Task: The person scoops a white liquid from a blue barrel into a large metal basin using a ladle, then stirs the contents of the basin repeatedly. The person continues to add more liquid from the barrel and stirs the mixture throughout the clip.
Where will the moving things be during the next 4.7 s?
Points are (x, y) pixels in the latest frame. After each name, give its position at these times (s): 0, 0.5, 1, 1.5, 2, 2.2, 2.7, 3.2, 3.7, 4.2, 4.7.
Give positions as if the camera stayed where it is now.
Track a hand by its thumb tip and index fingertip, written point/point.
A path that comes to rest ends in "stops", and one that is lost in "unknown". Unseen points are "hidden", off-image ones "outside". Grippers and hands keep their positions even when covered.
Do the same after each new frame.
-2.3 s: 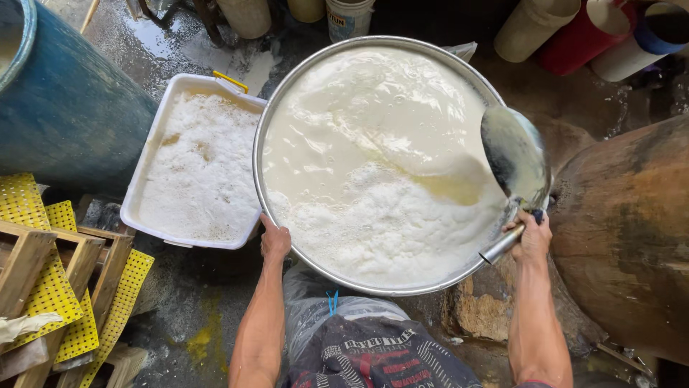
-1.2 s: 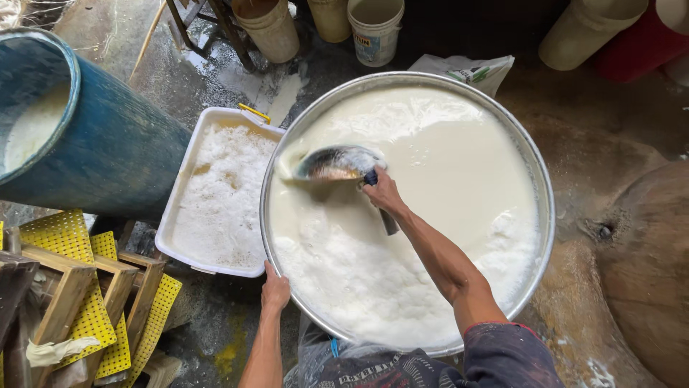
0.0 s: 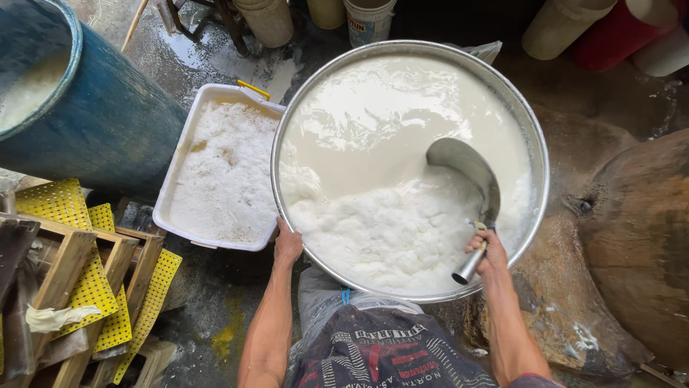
large metal ladle: (474, 172) (400, 108) (350, 145) (430, 167) (486, 197) (471, 179) (411, 107) (353, 130) (412, 166) (487, 194) (455, 153)
right hand: (476, 231)/(479, 225) (412, 156)/(414, 156) (373, 161)/(376, 137) (448, 189)/(461, 167) (498, 248)/(507, 239) (475, 238)/(479, 232) (420, 162)/(421, 165) (375, 151)/(381, 130) (435, 189)/(440, 165) (505, 239)/(516, 226) (456, 209)/(458, 212)

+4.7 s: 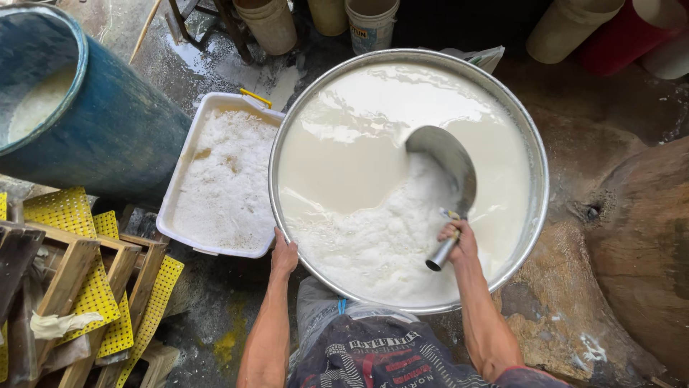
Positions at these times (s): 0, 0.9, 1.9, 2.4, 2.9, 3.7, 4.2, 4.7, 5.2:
large metal ladle: (452, 162) (353, 147) (490, 199) (432, 145) (356, 111) (415, 169) (480, 202) (441, 160) (369, 105)
right hand: (453, 218)/(456, 221) (378, 162)/(383, 141) (503, 245)/(514, 234) (439, 202)/(442, 197) (382, 147)/(384, 137) (435, 188)/(442, 165) (498, 245)/(515, 228) (445, 218)/(447, 216) (389, 150)/(391, 145)

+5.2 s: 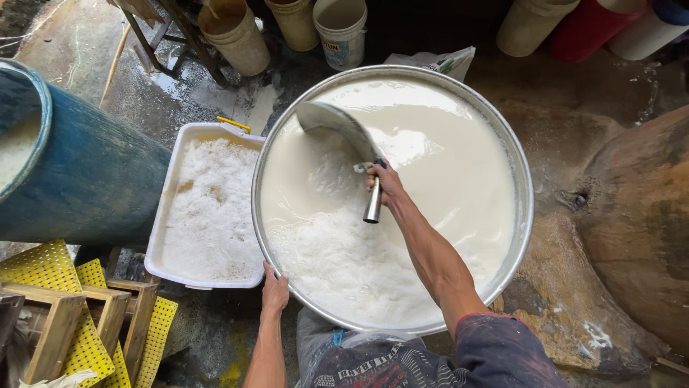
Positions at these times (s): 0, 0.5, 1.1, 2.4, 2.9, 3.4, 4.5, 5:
large metal ladle: (343, 128) (336, 179) (437, 188) (379, 123) (337, 162) (415, 188) (395, 149) (319, 144)
right hand: (369, 171)/(371, 165) (362, 189)/(363, 164) (456, 214)/(463, 198) (394, 172)/(397, 170) (365, 177)/(371, 156) (440, 209)/(448, 186) (413, 203)/(413, 199) (350, 170)/(350, 155)

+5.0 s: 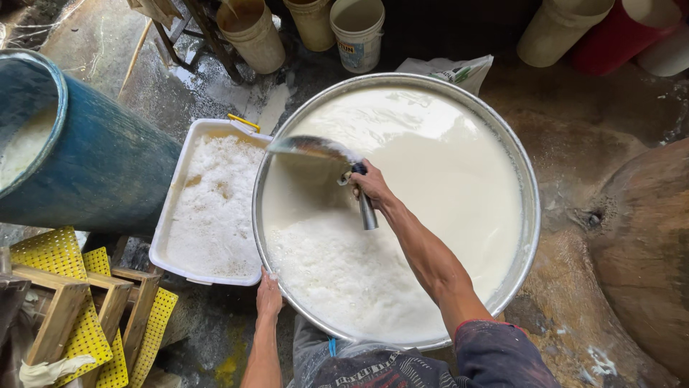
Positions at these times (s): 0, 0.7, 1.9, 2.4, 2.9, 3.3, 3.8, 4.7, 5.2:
large metal ladle: (321, 151) (384, 215) (236, 180) (49, 141) outside (30, 112) (18, 161) (30, 134) (218, 253)
left hand: (274, 275)/(262, 266) (275, 271)/(264, 259) (93, 303)/(90, 292) (54, 226)/(69, 230) (27, 193)/(47, 210) (22, 194)/(30, 198) (20, 191)/(35, 198) (92, 232)/(93, 230) (134, 312)/(138, 303)
right hand: (351, 179)/(352, 163) (404, 232)/(408, 221) (233, 250)/(239, 250) (79, 207)/(87, 207) (37, 124)/(47, 125) (66, 125)/(78, 116) (50, 179)/(49, 179) (81, 172)/(78, 172) (231, 312)/(231, 313)

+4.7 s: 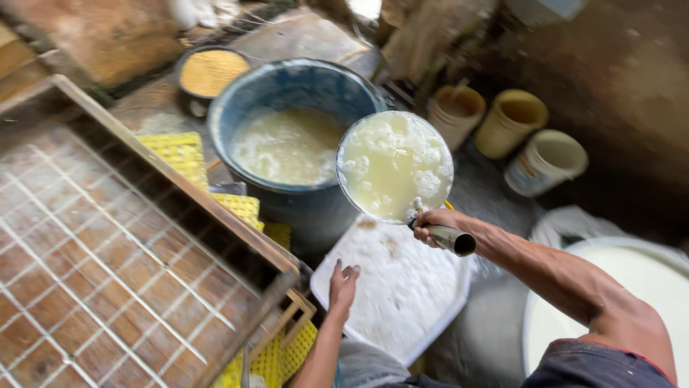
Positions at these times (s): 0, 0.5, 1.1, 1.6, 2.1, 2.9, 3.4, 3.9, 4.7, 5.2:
large metal ladle: (395, 169) (525, 380) outside outside outside outside outside (626, 313) outside outside
left hand: (357, 268)/(339, 259) (348, 370)/(337, 353) outside outside outside outside stops
right hand: (416, 223)/(416, 223) outside outside outside outside outside outside (650, 359)/(650, 352) outside outside

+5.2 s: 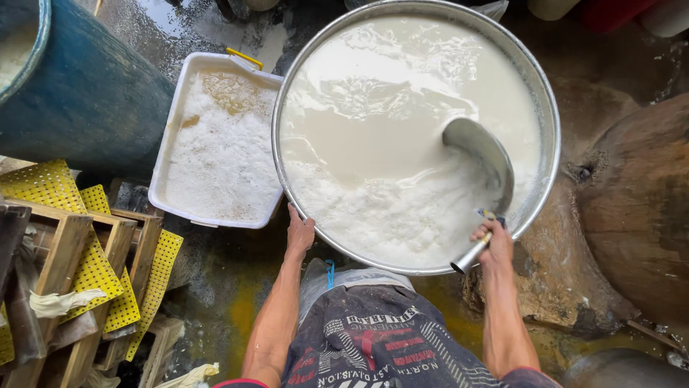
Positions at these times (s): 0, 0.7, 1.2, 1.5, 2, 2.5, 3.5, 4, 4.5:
large metal ladle: (486, 156) (393, 61) (359, 124) (400, 140) (484, 174) (460, 134) (362, 114) (437, 146) (490, 173)
right hand: (486, 221)/(489, 214) (405, 115)/(408, 110) (380, 148)/(382, 118) (424, 167)/(431, 135) (499, 222)/(516, 202) (459, 198)/(461, 194) (383, 133)/(388, 107) (455, 173)/(470, 145) (501, 230)/(509, 222)

